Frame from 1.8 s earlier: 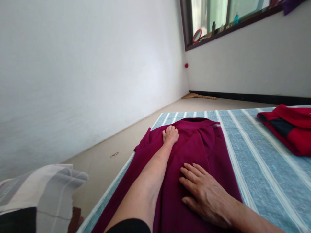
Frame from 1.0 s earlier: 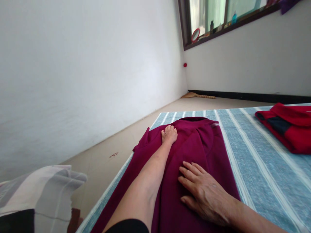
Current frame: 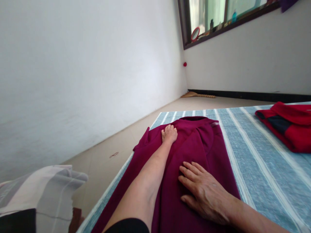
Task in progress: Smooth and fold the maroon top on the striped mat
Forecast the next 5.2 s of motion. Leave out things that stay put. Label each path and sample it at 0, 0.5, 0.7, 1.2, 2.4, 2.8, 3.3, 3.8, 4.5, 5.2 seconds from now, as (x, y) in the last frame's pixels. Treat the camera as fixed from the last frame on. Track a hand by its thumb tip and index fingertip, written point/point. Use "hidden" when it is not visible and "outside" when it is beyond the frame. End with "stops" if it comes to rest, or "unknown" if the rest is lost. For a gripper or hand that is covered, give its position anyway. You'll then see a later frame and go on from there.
left hand: (176, 129)/(174, 128) (175, 128)/(175, 129) (175, 128)/(175, 129) (175, 128)/(175, 128) (175, 129)/(175, 129) (175, 129)/(175, 129) (175, 128)/(175, 129) (176, 129)/(174, 128) (175, 128)/(172, 125) outside/(100, 229)

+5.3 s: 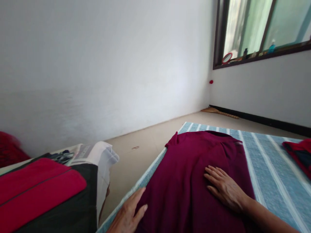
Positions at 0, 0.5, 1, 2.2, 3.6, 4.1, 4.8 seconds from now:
left hand: (143, 206)/(145, 189) (146, 205)/(148, 187) (146, 205)/(147, 191) (147, 187)/(144, 180) (206, 170)/(207, 174) (204, 165)/(205, 170) (166, 144)/(165, 145)
right hand: (208, 187)/(202, 176) (209, 189)/(203, 178) (208, 189)/(202, 181) (211, 172)/(208, 171) (217, 174)/(209, 168) (217, 174)/(209, 168) (214, 174)/(209, 170)

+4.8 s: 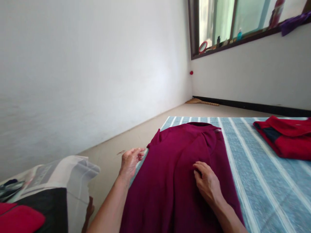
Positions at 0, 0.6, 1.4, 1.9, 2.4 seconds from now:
left hand: (143, 149)/(142, 150) (127, 167)/(124, 168) (139, 157)/(137, 161) unknown

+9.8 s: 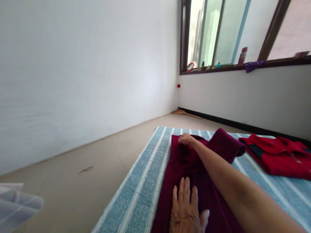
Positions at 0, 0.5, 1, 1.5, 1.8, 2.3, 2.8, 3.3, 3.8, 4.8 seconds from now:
left hand: (200, 212)/(196, 188) (201, 214)/(195, 188) (198, 206)/(187, 185) (198, 204)/(187, 184) (194, 203)/(186, 184) (195, 203)/(186, 183) (187, 190)/(183, 178) (180, 167)/(179, 159) (180, 168)/(179, 160) (182, 169)/(179, 161)

